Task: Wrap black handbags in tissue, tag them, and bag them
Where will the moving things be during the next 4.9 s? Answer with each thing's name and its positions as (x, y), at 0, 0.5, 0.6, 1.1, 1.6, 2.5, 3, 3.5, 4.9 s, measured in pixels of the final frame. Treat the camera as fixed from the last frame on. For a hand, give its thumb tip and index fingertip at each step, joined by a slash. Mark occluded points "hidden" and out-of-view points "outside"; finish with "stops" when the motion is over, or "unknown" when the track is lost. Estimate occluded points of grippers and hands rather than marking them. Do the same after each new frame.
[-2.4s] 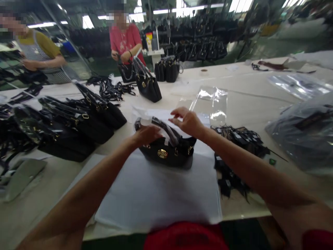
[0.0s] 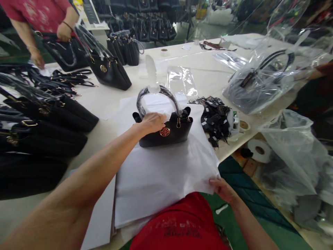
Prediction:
black handbag with gold emblem: (165, 131) (165, 130) (165, 131) (164, 129) (162, 123) (162, 120) (163, 119) (160, 124) (158, 129)
white tissue sheet: (164, 165) (167, 165) (167, 165) (163, 161) (160, 135) (161, 131) (164, 126) (158, 124) (159, 137)
left hand: (164, 125)/(162, 123) (164, 125)/(162, 123) (163, 125)/(162, 123) (163, 123)/(164, 121) (165, 113)/(167, 115) (171, 133)/(173, 121) (172, 125)/(169, 115) (162, 129)/(169, 122) (162, 137)/(169, 127)

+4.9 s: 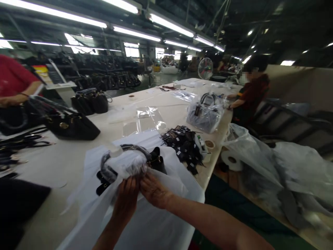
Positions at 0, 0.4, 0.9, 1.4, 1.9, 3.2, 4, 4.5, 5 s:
black handbag with gold emblem: (130, 182) (140, 171) (142, 171) (145, 169) (136, 172) (128, 176) (130, 177) (133, 174) (143, 165)
white tissue sheet: (133, 191) (147, 185) (148, 187) (151, 187) (146, 182) (139, 187) (141, 185) (143, 189) (143, 189)
left hand: (136, 191)/(141, 178) (138, 191)/(144, 179) (138, 193)/(144, 180) (143, 191)/(145, 178) (137, 193)/(142, 179) (134, 193)/(139, 180) (132, 195)/(139, 183) (125, 148)/(110, 128) (122, 148)/(113, 140)
right hand: (144, 191)/(139, 187) (203, 149)/(202, 149) unknown

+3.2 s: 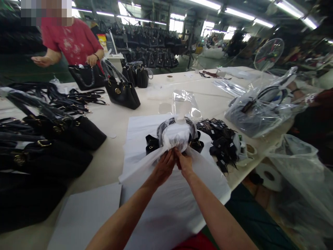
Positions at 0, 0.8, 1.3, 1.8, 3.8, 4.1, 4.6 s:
black handbag with gold emblem: (174, 147) (174, 148) (187, 146) (190, 142) (181, 145) (183, 144) (177, 145)
black hang tag with string: hidden hidden hidden hidden (229, 132) (239, 127) (243, 150)
left hand: (170, 163)/(176, 154) (169, 164)/(175, 156) (182, 120)/(178, 96) (178, 120)/(169, 110) (169, 125)/(158, 115) (172, 123)/(163, 110) (202, 156)/(209, 146)
right hand: (174, 148)/(176, 158) (176, 158)/(179, 167) (177, 176)/(178, 177) (219, 147)/(216, 147) (226, 124)/(224, 128) (235, 117)/(232, 121) (233, 138)/(226, 143)

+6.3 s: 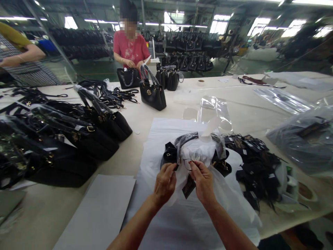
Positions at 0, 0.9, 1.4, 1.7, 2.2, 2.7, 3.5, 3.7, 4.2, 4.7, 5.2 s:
black hang tag with string: (189, 187) (191, 174) (190, 174) (189, 176) (188, 180) (191, 195) (184, 168) (184, 167) (182, 165) (162, 192) (192, 216)
left hand: (174, 172)/(179, 165) (176, 157)/(177, 160) (175, 165)/(173, 166) (172, 165)/(174, 167) (173, 171)/(173, 174) (181, 186)/(176, 190) (184, 200)/(184, 187) (186, 197)/(188, 184) (176, 177)/(177, 174) (159, 205)/(158, 205) (193, 245)/(195, 246)
right hand: (190, 163)/(189, 164) (186, 159)/(185, 161) (183, 165)/(183, 166) (184, 164)/(183, 166) (180, 170)/(180, 170) (192, 198)/(185, 187) (182, 176)/(184, 174) (186, 174)/(181, 178) (182, 179)/(185, 166) (185, 175)/(185, 170) (187, 185)/(184, 184)

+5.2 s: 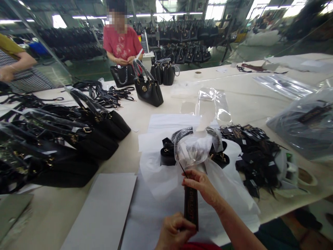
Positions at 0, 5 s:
clear plastic bag: (213, 106) (206, 102)
left hand: (192, 234)/(194, 235) (188, 136)/(188, 124)
right hand: (184, 178)/(182, 177) (194, 123)/(195, 125)

